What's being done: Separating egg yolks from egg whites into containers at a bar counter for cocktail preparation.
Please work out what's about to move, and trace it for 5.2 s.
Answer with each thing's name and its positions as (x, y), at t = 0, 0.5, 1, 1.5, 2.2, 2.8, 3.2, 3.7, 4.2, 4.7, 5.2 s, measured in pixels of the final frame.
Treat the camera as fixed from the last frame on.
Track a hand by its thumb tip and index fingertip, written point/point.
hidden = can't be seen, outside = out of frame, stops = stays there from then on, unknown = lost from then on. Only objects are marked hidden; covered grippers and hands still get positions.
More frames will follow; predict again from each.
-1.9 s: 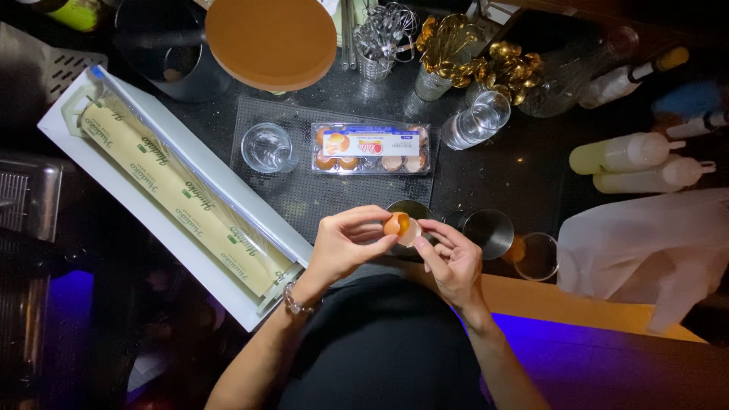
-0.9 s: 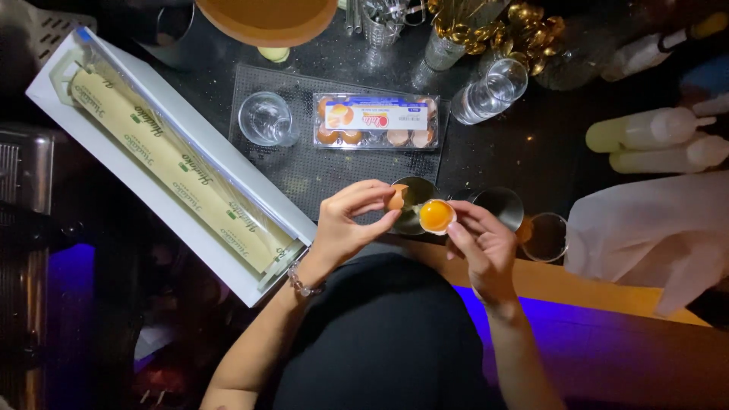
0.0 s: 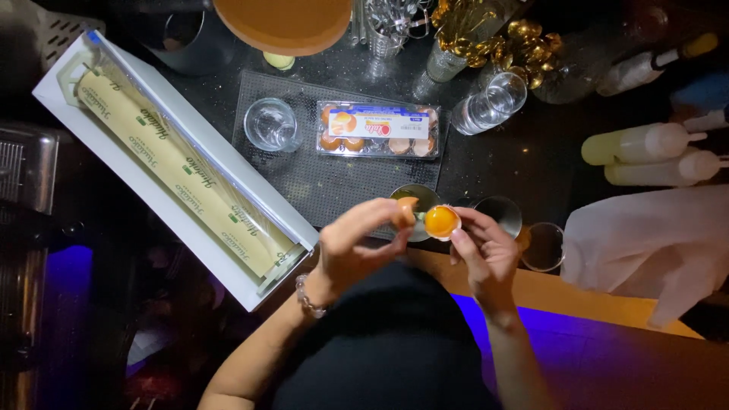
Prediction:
brown eggshell half: (407, 208) (401, 216) (403, 210) (409, 213) (394, 202) (393, 215) (400, 222) (402, 214) stops
brown eggshell half: (442, 223) (429, 225) (426, 227) (421, 226) (436, 226) (446, 224) (424, 224) (430, 228) (431, 227) (421, 224) (418, 222)
left hand: (402, 232)/(400, 211) (395, 221)/(393, 203) (392, 221)/(390, 198) (402, 234)/(397, 210) (390, 217)/(384, 193) (386, 222)/(381, 201) (393, 219)/(391, 207) (390, 221)/(388, 203) (391, 221)/(388, 200) (402, 234)/(396, 208) (397, 229)/(392, 203)
right hand: (456, 233)/(453, 211) (434, 238)/(446, 213) (441, 233)/(443, 217) (437, 231)/(431, 216) (453, 233)/(449, 213) (463, 231)/(460, 207) (435, 234)/(438, 209) (438, 238)/(445, 220) (450, 231)/(449, 216) (435, 231)/(432, 216) (436, 230)/(431, 215)

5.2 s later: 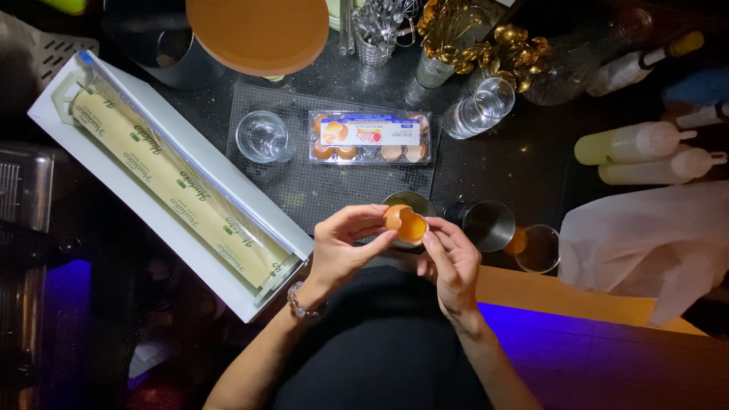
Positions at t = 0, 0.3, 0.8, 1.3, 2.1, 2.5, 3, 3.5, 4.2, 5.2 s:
brown eggshell half: (398, 218) (392, 214) (388, 210) (385, 225) (396, 232) (396, 231) (396, 228) (397, 222) (403, 224) (389, 212)
brown eggshell half: (412, 229) (414, 232) (434, 241) (424, 236) (424, 235) (428, 236) (427, 244) (415, 238) (417, 234) (431, 238)
left hand: (390, 237)/(384, 211) (384, 231)/(376, 207) (383, 226)/(376, 204) (375, 231)/(369, 212) (387, 235)/(383, 219) (384, 235)/(381, 217) (384, 237)/(380, 215) (387, 239)/(382, 214) (396, 245)/(390, 219) (384, 232)/(377, 209)
right hand: (429, 236)/(425, 222) (431, 237)/(424, 222) (455, 247)/(448, 227) (443, 243)/(437, 225) (432, 247)/(439, 223) (439, 243)/(443, 223) (441, 247)/(441, 233) (433, 245)/(430, 232) (433, 242)/(430, 227) (453, 245)/(448, 225)

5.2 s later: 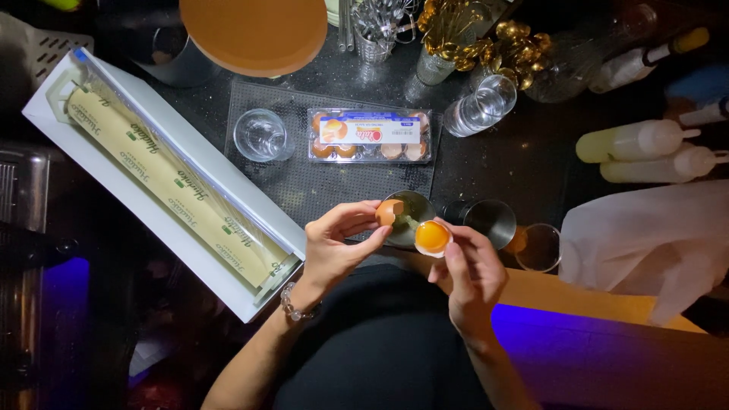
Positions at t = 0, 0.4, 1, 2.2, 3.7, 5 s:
brown eggshell half: (390, 212) (388, 213) (390, 238) (401, 235) (401, 221) (407, 226)
brown eggshell half: (432, 238) (446, 243) (439, 241) (422, 240) stops
left hand: (385, 232)/(377, 209) (383, 234)/(375, 210) (378, 250)/(369, 222) (397, 243)/(390, 221) (390, 231)/(384, 209) (401, 246)/(396, 215)
right hand: (454, 245)/(449, 225) (471, 250)/(467, 230) (463, 249)/(461, 228) (440, 233)/(439, 222) (443, 237)/(433, 232) (439, 238)/(423, 230)

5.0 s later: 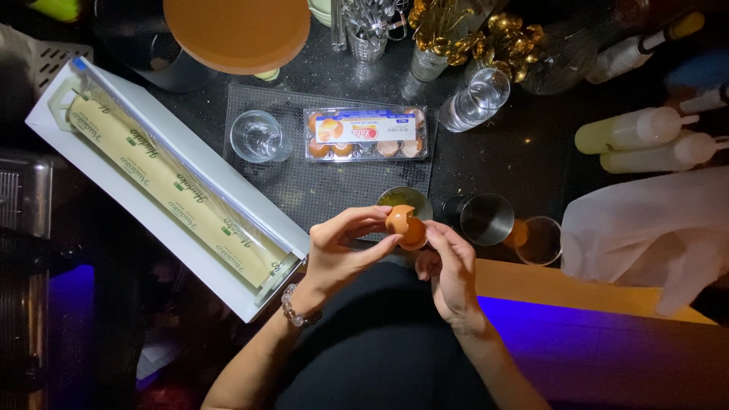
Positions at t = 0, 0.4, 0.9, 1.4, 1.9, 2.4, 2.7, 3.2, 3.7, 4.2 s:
brown eggshell half: (400, 220) (389, 208) (382, 210) (447, 230) (566, 241) (513, 218) (461, 144) (374, 148) (358, 159) (335, 177)
brown eggshell half: (413, 236) (419, 232) (435, 238) (478, 234) (565, 254) (519, 210) (461, 145) (374, 148) (360, 153) (363, 142)
left hand: (395, 240)/(389, 209) (385, 228)/(378, 199) (380, 227)/(372, 202) (434, 232)/(432, 214) (566, 248)/(563, 232) (503, 226)/(502, 206) (357, 156)/(372, 102) (342, 107)/(332, 106) (343, 139)/(340, 131) (341, 147)/(340, 120)
right hand: (434, 232)/(419, 225) (442, 230)/(427, 224) (462, 235)/(450, 222) (508, 234)/(488, 224) (564, 254)/(579, 246) (537, 218)/(518, 213) (489, 145)/(469, 147) (390, 136)/(386, 142) (362, 142)/(370, 139) (369, 171)/(367, 156)

